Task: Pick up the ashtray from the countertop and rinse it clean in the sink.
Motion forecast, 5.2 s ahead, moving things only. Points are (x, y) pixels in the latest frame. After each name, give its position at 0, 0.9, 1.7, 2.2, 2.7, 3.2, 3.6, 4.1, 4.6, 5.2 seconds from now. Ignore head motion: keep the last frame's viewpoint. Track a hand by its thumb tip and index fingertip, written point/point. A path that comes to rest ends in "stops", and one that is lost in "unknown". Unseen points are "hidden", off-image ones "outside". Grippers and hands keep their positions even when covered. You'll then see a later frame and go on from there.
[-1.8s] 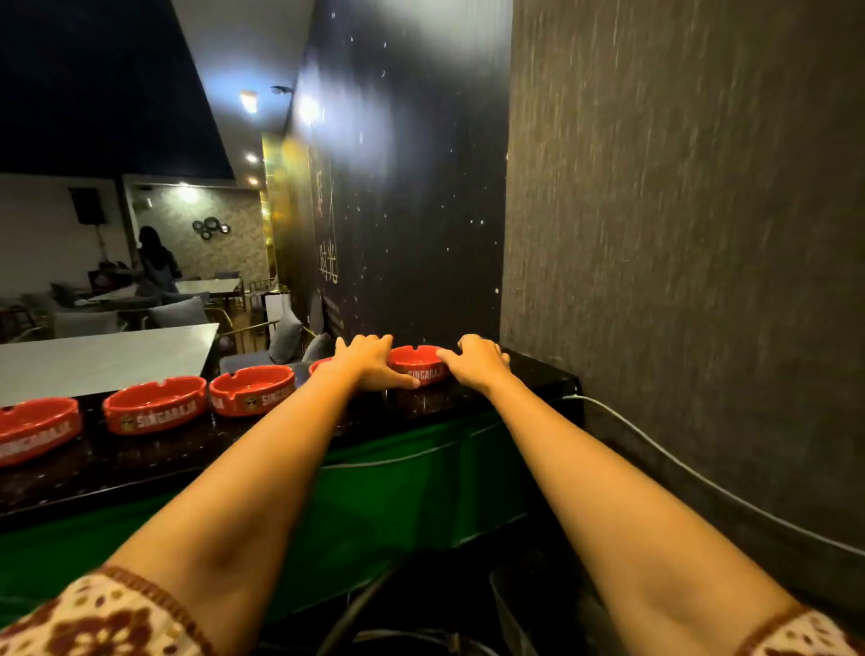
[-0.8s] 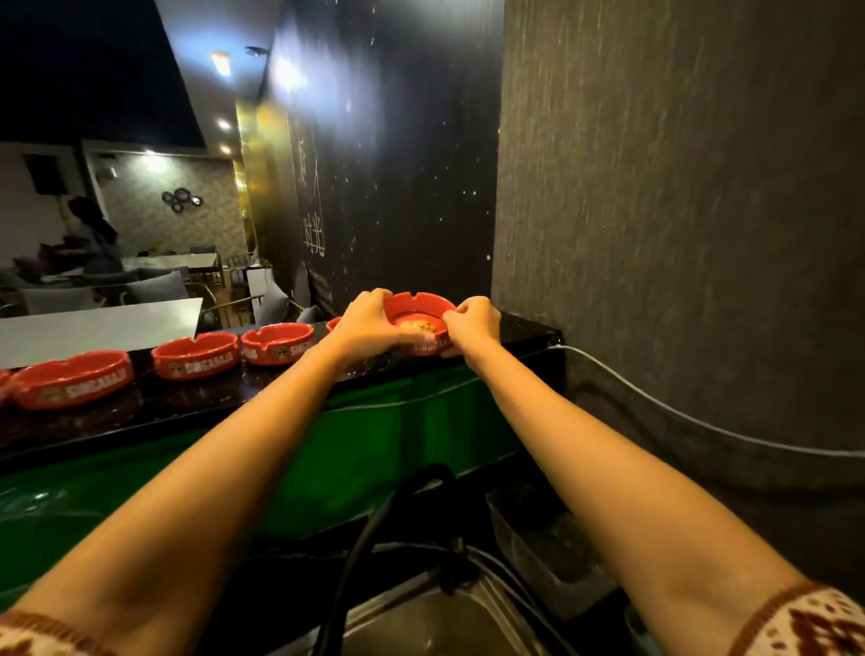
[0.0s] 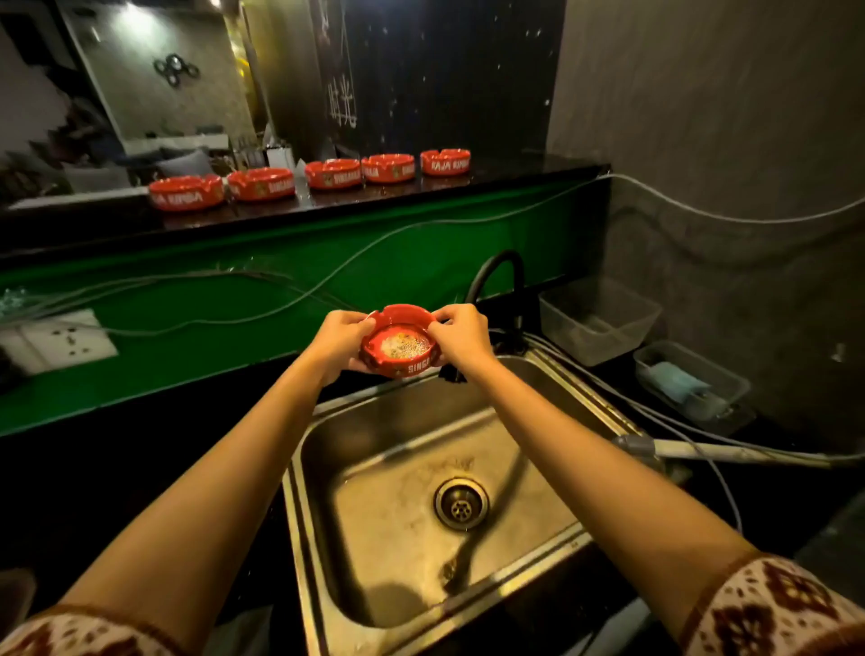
red round ashtray: (401, 341) (453, 440) (455, 439) (449, 449) (448, 464) (426, 466) (437, 464) (460, 463) (432, 461) (462, 462)
left hand: (374, 323)/(382, 324) (433, 437)/(434, 439) (435, 436)/(437, 439) (430, 450)/(431, 454) (436, 476)/(436, 481) (421, 457)/(411, 441) (418, 467)/(417, 455) (448, 444)/(441, 442) (411, 472)/(414, 459) (440, 446)/(441, 437)
right hand: (431, 326)/(424, 328) (515, 376)/(511, 368) (505, 324)/(498, 330) (475, 378)/(475, 373) (458, 447)/(459, 444) (448, 482)/(435, 474) (453, 451)/(458, 445) (483, 475)/(478, 472) (437, 443)/(450, 436) (483, 453)/(483, 457)

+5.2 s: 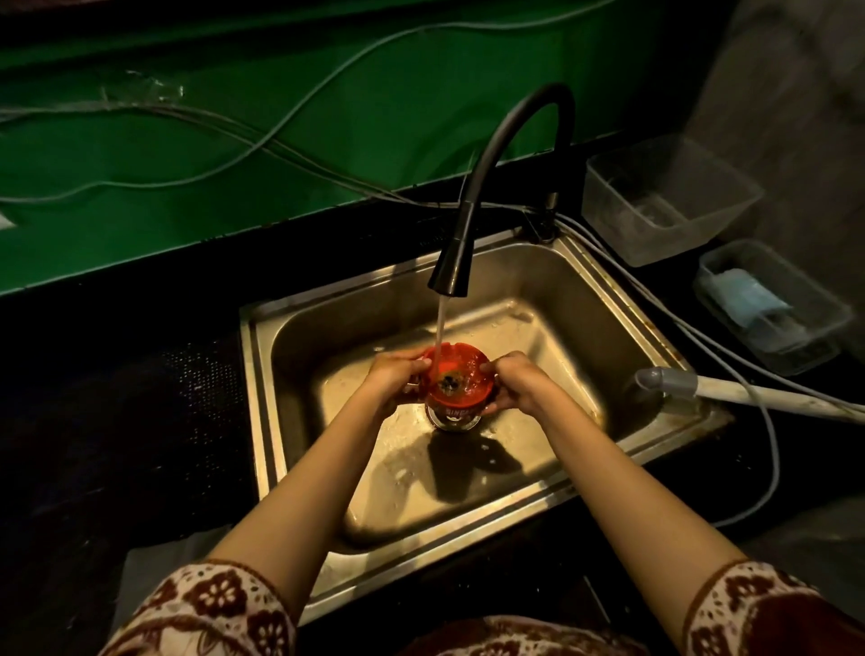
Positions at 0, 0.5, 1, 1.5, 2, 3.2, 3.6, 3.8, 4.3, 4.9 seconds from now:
red round ashtray: (456, 379) (418, 388) (438, 379) (437, 375) (423, 376) (422, 391) (431, 406) (446, 402) (406, 386) (136, 389)
left hand: (430, 362)/(433, 349) (394, 408)/(401, 398) (412, 374)/(408, 362) (411, 367)/(414, 369) (406, 389)/(414, 388) (410, 409)/(402, 376) (419, 421)/(407, 393) (444, 395)/(423, 382) (390, 390)/(375, 372) (99, 398)/(89, 393)
right hand: (481, 371)/(481, 374) (431, 367)/(444, 361) (466, 389)/(459, 381) (459, 372)/(464, 357) (454, 377)/(432, 347) (434, 376)/(442, 361) (447, 385)/(448, 384) (462, 393)/(454, 393) (420, 367)/(422, 368) (155, 370)/(166, 362)

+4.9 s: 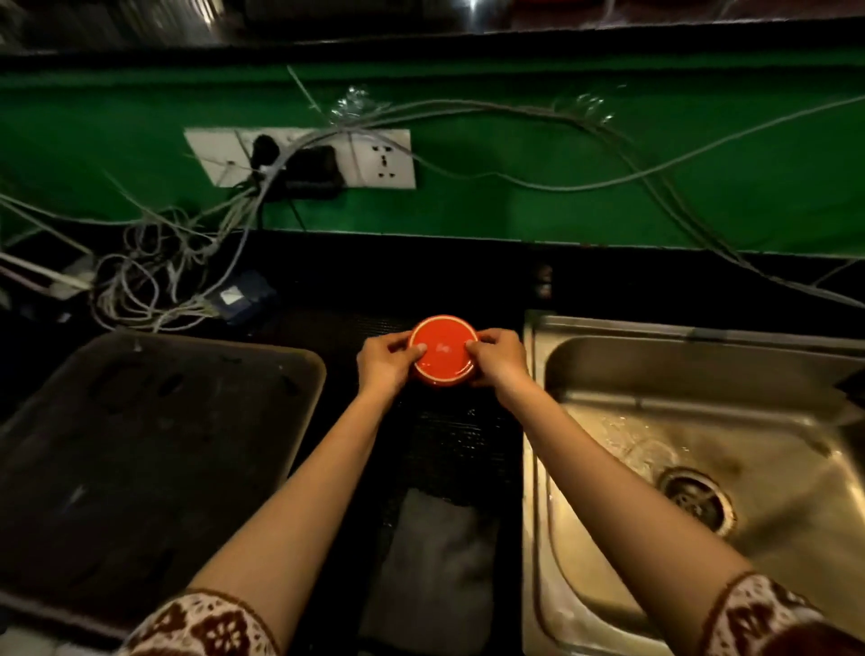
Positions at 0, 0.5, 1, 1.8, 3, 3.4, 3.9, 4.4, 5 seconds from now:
red round ashtray: (443, 350) (390, 352) stops
red round ashtray: hidden hidden outside outside (723, 407) (772, 496) (737, 486) (765, 491) (740, 489)
left hand: (422, 347)/(408, 337) (366, 347)/(362, 335) (496, 139)/(524, 104) outside (681, 405)/(700, 367) (727, 493)/(721, 482) (686, 483)/(687, 457) (729, 467)/(720, 451) (679, 489)/(686, 460)
right hand: (463, 341)/(467, 336) (414, 349)/(419, 342) (523, 172)/(511, 157) outside (748, 435)/(749, 415) (791, 504)/(798, 484) (759, 503)/(758, 481) (774, 514)/(760, 497) (763, 498)/(769, 475)

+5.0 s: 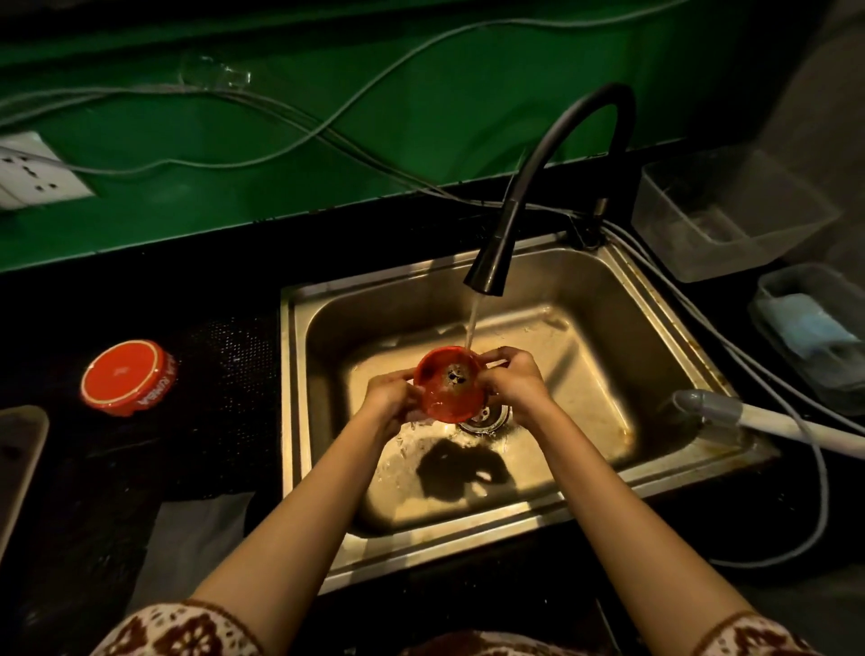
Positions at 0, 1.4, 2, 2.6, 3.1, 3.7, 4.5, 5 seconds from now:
red round ashtray: (451, 384) (483, 369) (439, 369) (457, 366) (458, 366) (476, 365) (454, 374) (474, 365)
left hand: (419, 402)/(427, 376) (458, 361)/(459, 361) (417, 391)/(421, 368) (429, 372)/(433, 357) (443, 361)/(437, 336) (451, 385)/(452, 364) (435, 384)/(440, 381) (461, 382)/(457, 355)
right hand: (477, 384)/(479, 364) (511, 368)/(515, 367) (461, 368)/(475, 352) (480, 373)/(493, 367) (480, 396)/(473, 370) (501, 365)/(508, 358) (493, 388)/(469, 351) (499, 359)/(495, 349)

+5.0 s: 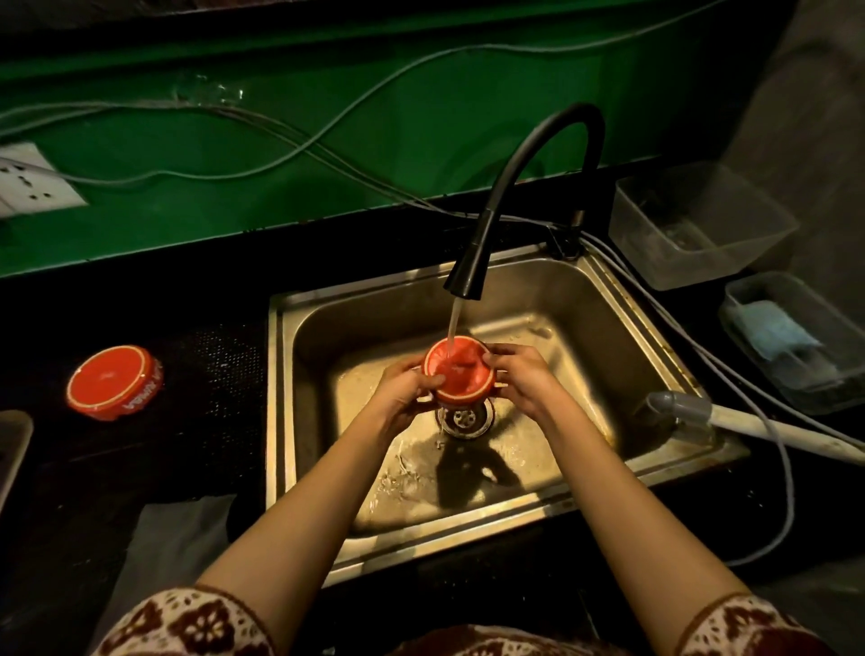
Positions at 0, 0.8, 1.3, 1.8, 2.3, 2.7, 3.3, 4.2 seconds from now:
red round ashtray: (458, 371) (443, 381) (332, 359) (204, 361) (194, 359) stops
left hand: (443, 385)/(440, 360) (428, 390)/(419, 370) (307, 381)/(296, 347) (204, 398)/(177, 366) (140, 401)/(118, 368) (121, 356)/(118, 326) outside outside
right hand: (480, 363)/(477, 354) (468, 370)/(457, 350) (356, 347)/(357, 343) (207, 371)/(222, 337) (187, 392)/(215, 330) (187, 351)/(196, 311) outside outside

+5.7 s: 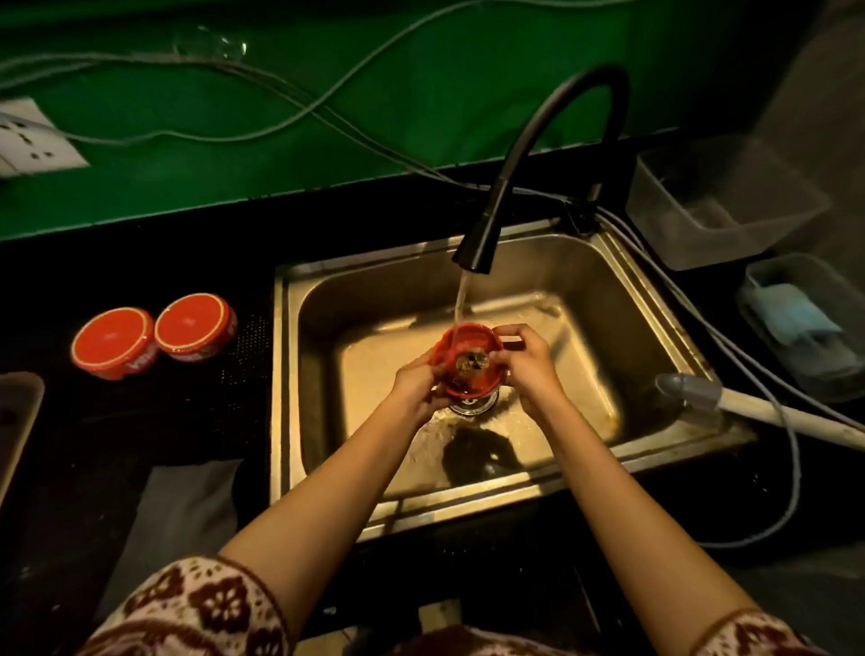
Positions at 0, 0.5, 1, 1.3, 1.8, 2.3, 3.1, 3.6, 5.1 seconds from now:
red round ashtray: (469, 360) (435, 351) (469, 359) (451, 353) (468, 360) (437, 348) (449, 353) (449, 356) (433, 350)
left hand: (449, 373)/(450, 346) (415, 338)/(412, 328) (452, 361)/(450, 338) (425, 353)/(432, 340) (450, 365)/(446, 341) (405, 361)/(411, 331) (430, 327)/(416, 335) (426, 367)/(428, 349) (416, 358)/(416, 348)
right hand: (493, 362)/(493, 337) (459, 351)/(455, 351) (493, 364)/(494, 351) (471, 361)/(478, 354) (492, 379)/(486, 371) (464, 363)/(462, 334) (466, 363)/(465, 365) (476, 363)/(478, 347) (453, 339)/(450, 324)

